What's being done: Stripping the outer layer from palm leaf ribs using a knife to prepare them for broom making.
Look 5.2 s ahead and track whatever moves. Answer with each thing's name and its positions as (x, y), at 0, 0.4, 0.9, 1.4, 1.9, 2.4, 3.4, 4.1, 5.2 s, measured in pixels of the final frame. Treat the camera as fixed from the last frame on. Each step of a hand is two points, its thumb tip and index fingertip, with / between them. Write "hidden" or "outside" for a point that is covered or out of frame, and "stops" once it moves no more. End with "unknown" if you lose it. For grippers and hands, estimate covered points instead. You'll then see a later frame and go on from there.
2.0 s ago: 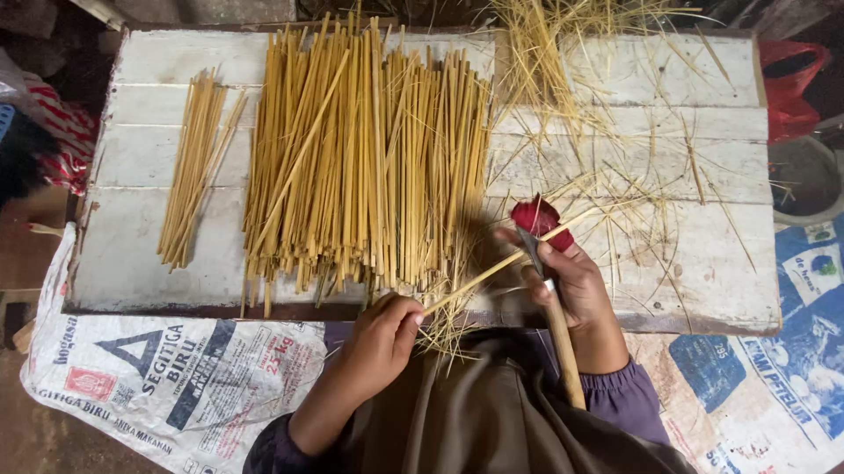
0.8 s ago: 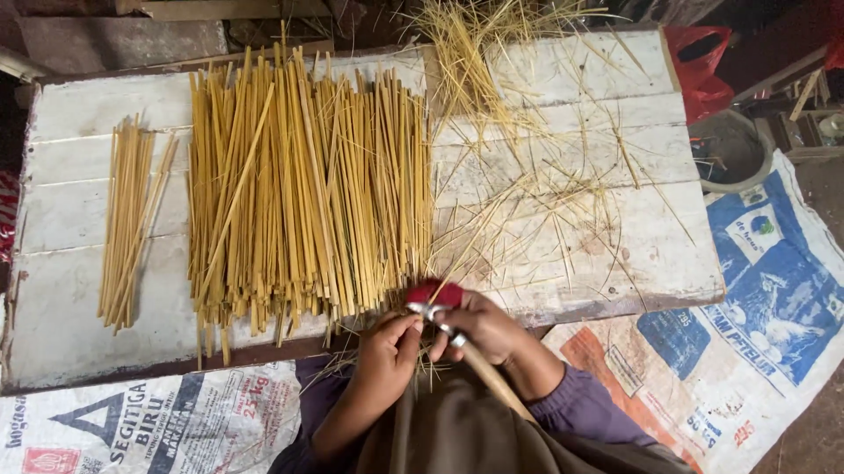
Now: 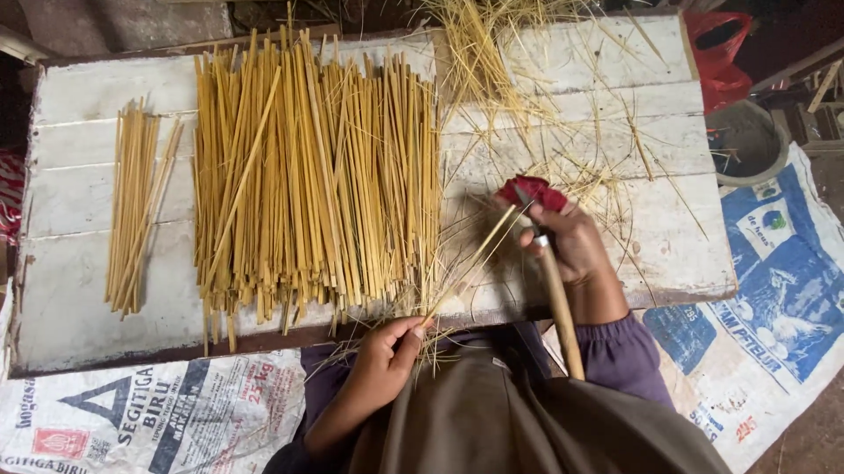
wooden-handled knife: (555, 283) (553, 293) (561, 283) (561, 288) (526, 314) (538, 310) (513, 330) (551, 340) (501, 340)
thin palm leaf rib: (471, 263) (475, 269) (471, 270) (470, 272) (463, 275) (463, 269) (447, 296) (384, 316) (464, 273)
left hand: (421, 332)/(433, 318) (426, 337)/(438, 325) (417, 339)/(424, 321) (422, 341)/(424, 329) (417, 329)/(418, 322) (412, 327)/(412, 325) (439, 325)/(433, 289) (418, 270)/(414, 268) (425, 328)/(428, 327)
right hand: (533, 210)/(524, 204) (523, 226)/(520, 220) (536, 211)/(519, 200) (539, 218)/(519, 201) (499, 250)/(470, 227) (510, 248)/(487, 219) (477, 278)/(457, 254) (538, 261)/(508, 253) (460, 294)/(435, 273)

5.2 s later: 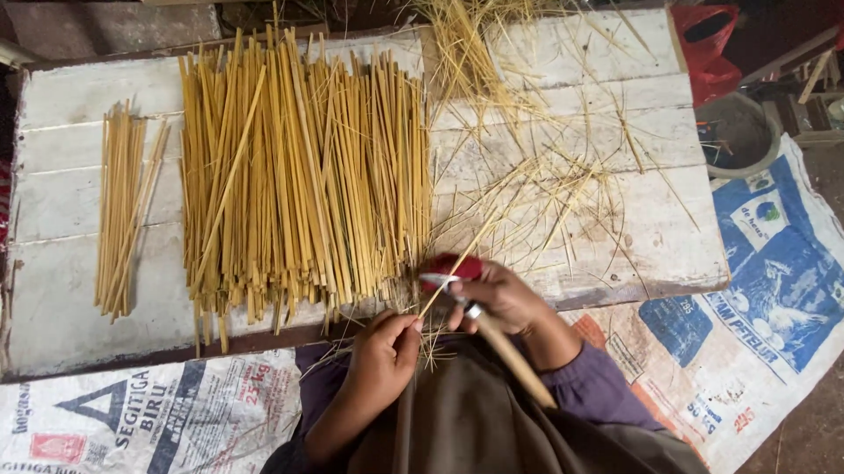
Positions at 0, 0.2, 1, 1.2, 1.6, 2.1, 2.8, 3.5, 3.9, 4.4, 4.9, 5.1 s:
wooden-handled knife: (493, 334) (553, 281) (532, 303) (499, 327) (509, 309) (536, 294) (490, 330) (535, 300) (545, 297) (513, 309) (470, 343) (513, 320)
thin palm leaf rib: (455, 269) (463, 273) (436, 262) (425, 255) (448, 277) (459, 279) (453, 273) (450, 279) (448, 278) (449, 274) (418, 301) (408, 289)
left hand: (417, 325)/(420, 323) (410, 333)/(414, 332) (398, 332)/(405, 316) (394, 330)/(400, 314) (407, 342)/(415, 333) (413, 342)/(424, 339) (409, 331)/(411, 328) (402, 335)/(403, 335) (401, 335)/(401, 333) (407, 331)/(405, 333) (401, 321)/(397, 328) (387, 316)/(386, 318)
right hand: (451, 290)/(426, 269) (532, 212)/(525, 209) (508, 238)/(490, 235) (474, 277)/(466, 271) (471, 261)/(469, 255) (502, 227)/(484, 204) (462, 286)/(441, 260) (510, 236)/(488, 208) (519, 230)/(497, 208) (477, 267)/(461, 230) (433, 306)/(418, 291) (488, 262)/(472, 257)

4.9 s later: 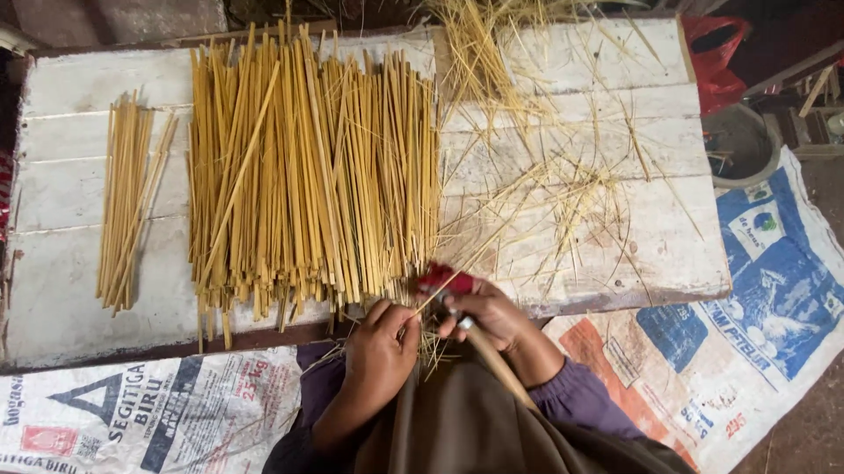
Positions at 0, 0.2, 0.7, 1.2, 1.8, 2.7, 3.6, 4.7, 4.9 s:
wooden-handled knife: (480, 342) (524, 320) (507, 321) (493, 332) (483, 348) (499, 331) (537, 320) (560, 330) (521, 343)
thin palm leaf rib: (430, 299) (419, 286) (431, 289) (428, 305) (425, 302) (421, 308) (421, 312) (348, 288) (416, 296)
left hand: (412, 318)/(408, 325) (398, 313)/(397, 315) (406, 318)/(404, 322) (424, 322)/(420, 290) (422, 312)/(425, 308) (420, 313)/(418, 315) (421, 317)/(416, 322) (377, 292)/(372, 287) (426, 303)/(426, 288)
right hand: (444, 304)/(429, 289) (500, 262)/(483, 256) (474, 268)/(447, 229) (457, 283)/(444, 268) (445, 308)/(428, 290) (464, 285)/(455, 272) (510, 260)/(496, 239) (546, 281)/(530, 243) (514, 262)/(460, 262)

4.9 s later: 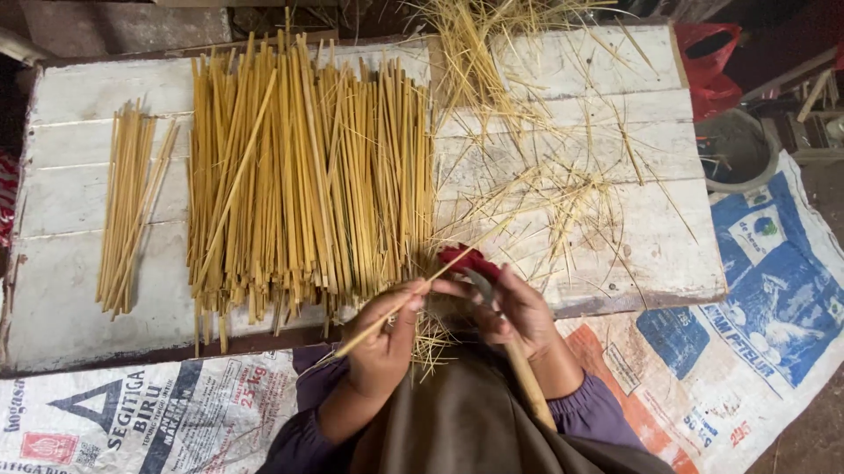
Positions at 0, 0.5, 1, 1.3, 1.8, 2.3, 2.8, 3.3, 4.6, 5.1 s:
wooden-handled knife: (513, 346) (472, 359) (469, 356) (525, 320) (462, 353) (528, 303) (515, 309) (528, 295) (527, 311) (555, 309)
thin palm leaf rib: (406, 299) (443, 288) (445, 287) (458, 285) (431, 283) (449, 282) (449, 284) (450, 279) (465, 272) (480, 271)
left hand: (416, 306)/(416, 291) (412, 329)/(418, 327) (414, 321)/(416, 319) (411, 344)/(412, 334) (405, 322)/(406, 323) (396, 345)/(401, 342) (398, 342)/(399, 337) (404, 335)/(410, 331) (417, 335)/(420, 323) (432, 333)/(435, 325)
right hand: (505, 266)/(452, 267) (430, 321)/(426, 320) (429, 318)/(420, 313) (490, 273)/(489, 274) (425, 317)/(418, 314) (495, 246)/(479, 219) (486, 261)/(482, 260) (501, 238)/(498, 232) (502, 256)/(494, 253) (548, 242)/(511, 224)

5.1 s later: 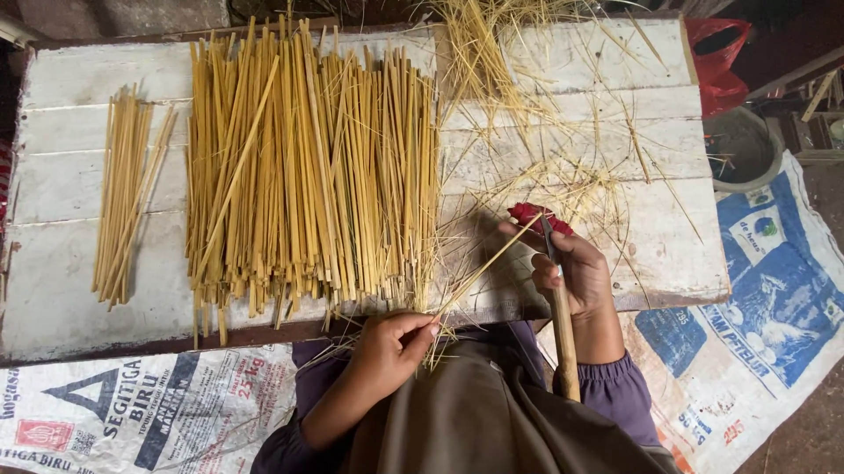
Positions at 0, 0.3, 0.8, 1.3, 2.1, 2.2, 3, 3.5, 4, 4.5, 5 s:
wooden-handled knife: (561, 307) (560, 305) (524, 315) (536, 315) (565, 294) (563, 288) (502, 303) (502, 286) (446, 281) (441, 281) (438, 283)
thin palm leaf rib: (485, 267) (465, 264) (461, 302) (461, 316) (457, 286) (448, 277) hidden hidden hidden hidden hidden
left hand: (436, 328)/(439, 320) (430, 331)/(433, 320) (467, 309)/(464, 291) (429, 280)/(418, 263) (414, 327)/(416, 323) (403, 324)/(407, 315) (140, 217)/(119, 220) (471, 328)/(456, 289) (487, 270)/(480, 227) (487, 272)/(483, 285) (465, 268)/(467, 252)
right hand: (555, 239)/(518, 220) (554, 238)/(521, 221) (501, 254)/(493, 242) (516, 256)/(512, 249) (552, 226)/(543, 205) (549, 220)/(546, 217) (475, 239)/(461, 226) (472, 213)/(465, 204) (541, 298)/(508, 266) (478, 329)/(460, 288) (540, 264)/(514, 238)

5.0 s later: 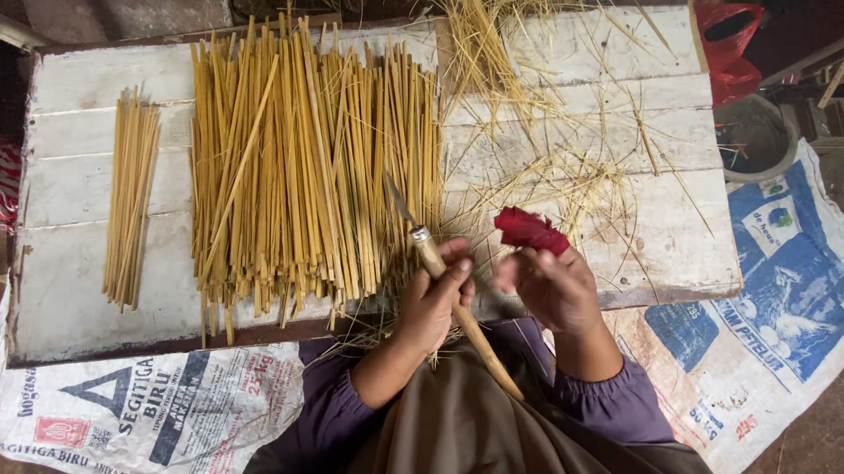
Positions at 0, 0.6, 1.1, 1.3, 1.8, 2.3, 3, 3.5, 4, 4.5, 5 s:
wooden-handled knife: (442, 280) (571, 253) (540, 214) (580, 205) (536, 243) outside (578, 308) (550, 323) (491, 343) (482, 348) (485, 352)
small tuft of palm shavings: hidden (426, 314) (498, 342) (528, 245) hidden hidden hidden hidden hidden hidden hidden
loose pile of palm shavings: (580, 182) (580, 182) (578, 187) (578, 191) (560, 177) outside (515, 9) stops
thin palm leaf rib: hidden hidden hidden hidden hidden hidden hidden (464, 202) (475, 247) (481, 241) (482, 249)
left hand: (468, 265)/(470, 249) (446, 334)/(402, 310) (454, 359)/(444, 365) (504, 291)/(500, 274) (456, 281)/(438, 275) (406, 260)/(414, 237) (410, 213)/(401, 210) (415, 276)/(424, 262) (421, 311)/(421, 302) (431, 308)/(431, 304) (433, 315)/(439, 313)
right hand: (544, 260)/(517, 234) (545, 236)/(545, 205) (548, 235)/(524, 195) (549, 215)/(569, 184) (515, 264)/(499, 246) (540, 12)/outside (569, 264)/(535, 256) (525, 249)/(507, 219) (443, 293)/(428, 284) (443, 303)/(431, 305) (443, 311)/(429, 306)

